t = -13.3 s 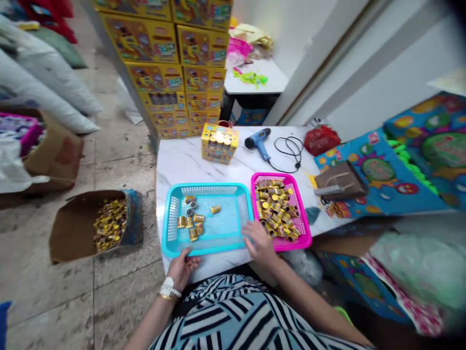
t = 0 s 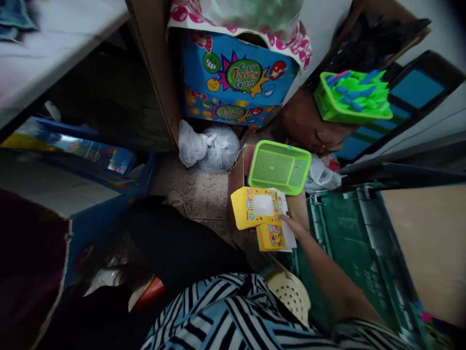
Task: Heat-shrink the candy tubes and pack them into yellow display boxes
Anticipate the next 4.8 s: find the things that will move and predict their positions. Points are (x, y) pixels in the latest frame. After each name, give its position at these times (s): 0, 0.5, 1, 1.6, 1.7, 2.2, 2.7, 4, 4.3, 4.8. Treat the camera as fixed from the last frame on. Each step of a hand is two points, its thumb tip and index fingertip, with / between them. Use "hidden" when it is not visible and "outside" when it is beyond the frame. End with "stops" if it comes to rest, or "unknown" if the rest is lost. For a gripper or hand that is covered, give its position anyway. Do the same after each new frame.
foldable yellow display box blank: (262, 216) (262, 216) (262, 216) (262, 216) (262, 216) (262, 216) (260, 209) (262, 208) (263, 208) (275, 203)

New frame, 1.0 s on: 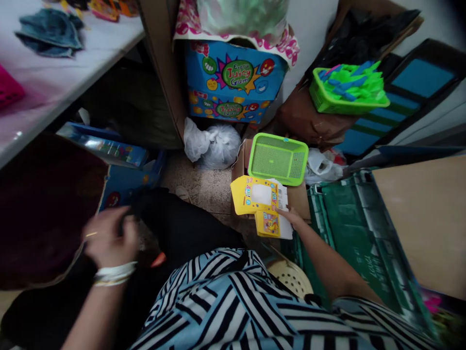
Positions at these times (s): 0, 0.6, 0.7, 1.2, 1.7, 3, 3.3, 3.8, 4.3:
foldable yellow display box blank: (262, 203) (262, 203) (262, 203) (262, 203) (256, 195) (258, 195) (259, 194) (271, 190) hidden
stack of flat yellow box blanks: (263, 207) (263, 207) (263, 207) (263, 207) (257, 199) (257, 206) (256, 204) (256, 203) (251, 199)
left hand: (141, 216)/(144, 207) (268, 211)/(266, 207) (265, 210)/(264, 206) (267, 207)/(264, 203) (263, 212)/(263, 207) (266, 230)/(271, 219) (261, 220)/(262, 216) (254, 210)/(252, 206) (251, 211)/(248, 210)
right hand: (277, 209)/(281, 207) (271, 213)/(284, 204) (269, 213)/(281, 204) (269, 213)/(285, 204) (282, 208)/(287, 214) (268, 196)/(268, 185) (270, 193)/(268, 190) (279, 193)/(278, 189) unknown

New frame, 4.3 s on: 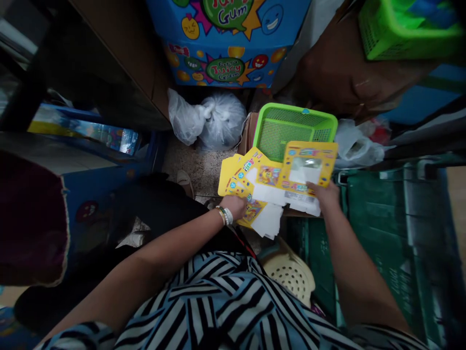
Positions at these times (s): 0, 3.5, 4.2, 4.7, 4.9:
foldable yellow display box blank: hidden (158, 239) outside (63, 347) outside
stack of flat yellow box blanks: (251, 194) (228, 216) stops
left hand: (249, 209)/(247, 206) (49, 294)/(80, 282) outside outside outside

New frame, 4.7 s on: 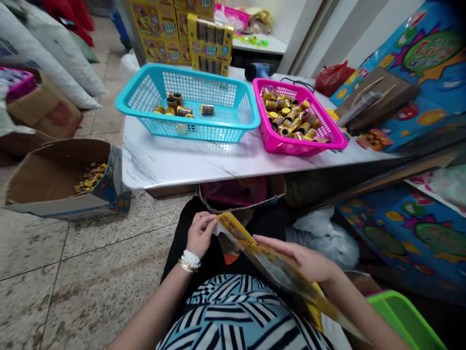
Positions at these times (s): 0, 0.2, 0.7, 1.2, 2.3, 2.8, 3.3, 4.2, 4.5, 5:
foldable yellow display box blank: (280, 272) (277, 284) (322, 312) (295, 248) (283, 258) (269, 259) (307, 257) (334, 255) (349, 277) (324, 287)
left hand: (217, 221)/(218, 218) (229, 224)/(232, 219) (269, 270)/(263, 252) (245, 216)/(249, 222) (264, 259)/(269, 242) (257, 265)/(246, 238) (315, 300)/(348, 290) (346, 269)/(369, 245) (328, 282)/(343, 275) (298, 276)/(287, 279)

